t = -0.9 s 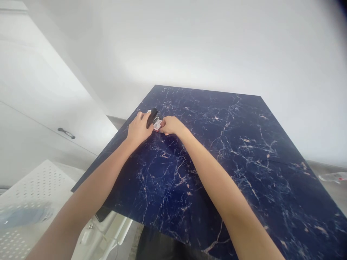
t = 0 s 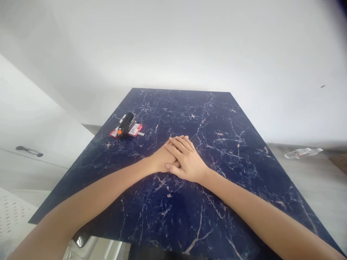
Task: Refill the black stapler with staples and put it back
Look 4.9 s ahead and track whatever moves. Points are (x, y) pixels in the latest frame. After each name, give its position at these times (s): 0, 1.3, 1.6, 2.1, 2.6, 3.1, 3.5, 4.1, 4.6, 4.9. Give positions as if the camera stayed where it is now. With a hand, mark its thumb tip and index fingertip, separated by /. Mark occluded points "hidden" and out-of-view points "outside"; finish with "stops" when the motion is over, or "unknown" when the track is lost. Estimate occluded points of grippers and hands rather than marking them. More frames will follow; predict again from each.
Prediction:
black stapler with orange button: (126, 124) (126, 124) (126, 124) (126, 123) (135, 127) (168, 150) (165, 148) (167, 148) (171, 153) (171, 152)
white staple box with stapler picture: (123, 120) (123, 120) (123, 120) (121, 118) (143, 129) (168, 141) stops
flat red and white staple box: (136, 129) (136, 129) (136, 129) (136, 129) (143, 134) (171, 165) (174, 167) stops
flat red and white staple box: (115, 132) (115, 132) (115, 132) hidden hidden hidden (151, 141) (153, 145) stops
silver strip of staples: (141, 134) (141, 134) (141, 134) (141, 134) (147, 140) (186, 171) (187, 172) (185, 172) (190, 154) (190, 156)
left hand: (187, 164)/(193, 145) (185, 164)/(191, 145) (183, 159)/(188, 151) (125, 124)/(123, 114) (139, 133)/(138, 120) (162, 157)/(169, 144) (155, 152)/(158, 144) (157, 151)/(156, 145) (160, 156)/(162, 147) (160, 155)/(161, 148)
right hand: (166, 166)/(165, 146) (166, 164)/(164, 146) (167, 165)/(165, 144) (170, 160)/(167, 140) (171, 158)/(167, 141) (179, 152)/(173, 145) (178, 153)/(174, 146) (189, 173)/(184, 178) (196, 156)/(191, 158) (196, 157)/(191, 158)

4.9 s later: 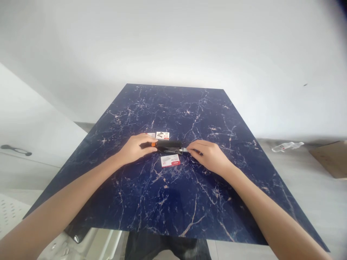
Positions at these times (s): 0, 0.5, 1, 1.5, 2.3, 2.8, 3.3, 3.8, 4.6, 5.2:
black stapler with orange button: (167, 146) (167, 146) (167, 146) (169, 146) (171, 147) (170, 147) (167, 146) (167, 146) (181, 146) (182, 146)
flat red and white staple box: (170, 160) (170, 160) (170, 160) (170, 160) (170, 160) (170, 160) (170, 160) (170, 160) (170, 160) (181, 179)
left hand: (156, 149)/(158, 143) (156, 149)/(157, 143) (155, 148)/(157, 141) (175, 166)/(179, 165) (163, 154)/(168, 146) (162, 152)/(167, 146) (152, 151)/(158, 144) (154, 151)/(159, 142) (173, 178)/(176, 160) (171, 191)/(183, 183)
right hand: (191, 149)/(186, 151) (187, 151)/(187, 149) (188, 148)/(187, 147) (178, 165)/(176, 163) (195, 150)/(191, 150) (191, 150)/(187, 151) (200, 148)/(198, 149) (187, 158)/(185, 154) (189, 147)/(191, 148) (183, 153)/(188, 134)

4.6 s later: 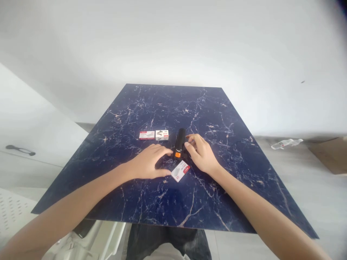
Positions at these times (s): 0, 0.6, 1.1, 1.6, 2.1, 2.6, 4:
black stapler with orange button: (179, 143) (180, 143) (180, 142) (176, 147) stops
flat red and white staple box: (181, 170) (179, 173) (175, 180) (163, 153) (165, 157) (165, 157) (165, 165)
flat red and white staple box: (147, 135) (147, 135) (147, 135) (147, 135) (147, 135) (146, 142) (166, 153)
left hand: (172, 173)/(174, 156) (170, 185)/(181, 178) (173, 192)/(182, 178) (164, 165)/(168, 145) (162, 152)/(165, 139) (146, 153)/(151, 136) (163, 153)/(168, 143)
right hand: (187, 143)/(189, 145) (181, 149)/(185, 131) (179, 149)/(183, 132) (176, 154)/(177, 142) stops

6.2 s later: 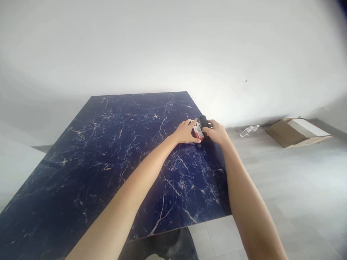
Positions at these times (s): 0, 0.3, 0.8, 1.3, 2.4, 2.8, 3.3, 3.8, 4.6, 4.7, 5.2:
black stapler with orange button: (204, 124) (205, 127) (202, 129) (202, 129) (202, 129) (202, 129) (202, 129) (202, 129) (194, 125) (177, 125) (84, 138)
white staple box with stapler picture: (196, 125) (197, 126) (191, 126) (191, 126) (191, 126) (191, 126) (191, 126) (191, 126) (183, 126) (168, 126) (77, 140)
flat red and white staple box: (199, 138) (199, 138) (194, 142) (194, 142) (194, 142) (194, 142) (194, 142) (194, 142) (186, 141) (170, 142) (76, 159)
flat red and white staple box: (198, 131) (198, 132) (194, 135) (194, 135) (194, 135) (194, 135) (194, 135) (194, 135) (187, 135) (171, 134) (77, 150)
left hand: (200, 142)/(197, 119) (203, 143)/(194, 118) (156, 155)/(160, 150) (143, 154)/(149, 146) (144, 153)/(148, 146) (144, 154)/(148, 146) (145, 153)/(148, 146) (144, 154)/(149, 146) (106, 148)/(107, 140) (102, 146)/(102, 137) (69, 142)/(72, 135)
right hand: (204, 129)/(203, 124) (210, 122)/(211, 119) (159, 148)/(157, 140) (143, 150)/(134, 143) (143, 150)/(135, 144) (143, 150)/(135, 143) (143, 150)/(135, 143) (143, 151)/(134, 144) (191, 129)/(195, 134) (176, 130)/(180, 133) (79, 137)/(94, 141)

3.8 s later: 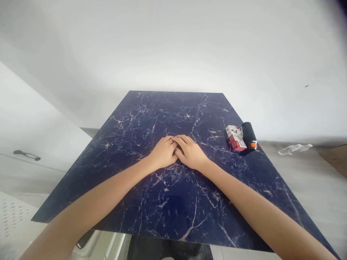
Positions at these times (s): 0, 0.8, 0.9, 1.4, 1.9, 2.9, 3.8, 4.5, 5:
black stapler with orange button: (249, 136) (235, 130) (215, 127) (127, 126) (129, 127) (132, 132) (132, 132) (132, 131) (127, 130)
white staple box with stapler picture: (233, 131) (220, 129) (203, 127) (118, 127) (116, 124) (111, 125) stops
flat red and white staple box: (238, 149) (225, 147) (207, 144) (117, 144) hidden hidden hidden hidden (110, 143)
flat red and white staple box: (237, 142) (224, 140) (206, 136) (119, 136) (118, 132) hidden hidden hidden (117, 136)
silver strip of staples: hidden hidden hidden hidden hidden (142, 131) (147, 122) (149, 134) (129, 140)
left hand: (176, 151)/(181, 145) (145, 139)/(146, 131) (142, 136)/(142, 128) (115, 127)/(116, 122) (127, 138)/(118, 122) (131, 137)/(131, 129) (131, 138)/(132, 129) (132, 141)/(129, 126) (119, 137)/(119, 136)
right hand: (177, 148)/(170, 139) (230, 134)/(234, 140) (212, 132)/(216, 137) (122, 125)/(131, 130) (132, 114)/(130, 119) (154, 128)/(145, 130) (151, 121)/(149, 121) (139, 129)/(139, 130) (127, 116)/(127, 124)

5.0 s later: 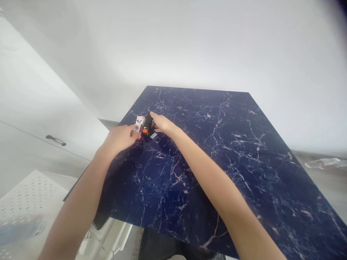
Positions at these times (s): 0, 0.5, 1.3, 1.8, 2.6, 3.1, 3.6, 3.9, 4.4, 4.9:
black stapler with orange button: (147, 125) (142, 126) stops
flat red and white staple box: (138, 138) (138, 138) (133, 135) stops
flat red and white staple box: (138, 130) (132, 117) (152, 127) (148, 127) stops
left hand: (139, 132)/(139, 130) (132, 121)/(130, 112) (132, 126)/(139, 120) (131, 127)/(138, 120) (181, 149)/(187, 149) (193, 152)/(196, 151) stops
right hand: (149, 111)/(147, 119) (151, 111)/(145, 116) (156, 124)/(154, 120) (149, 124)/(148, 123) (191, 150)/(184, 142) (198, 153)/(188, 138) stops

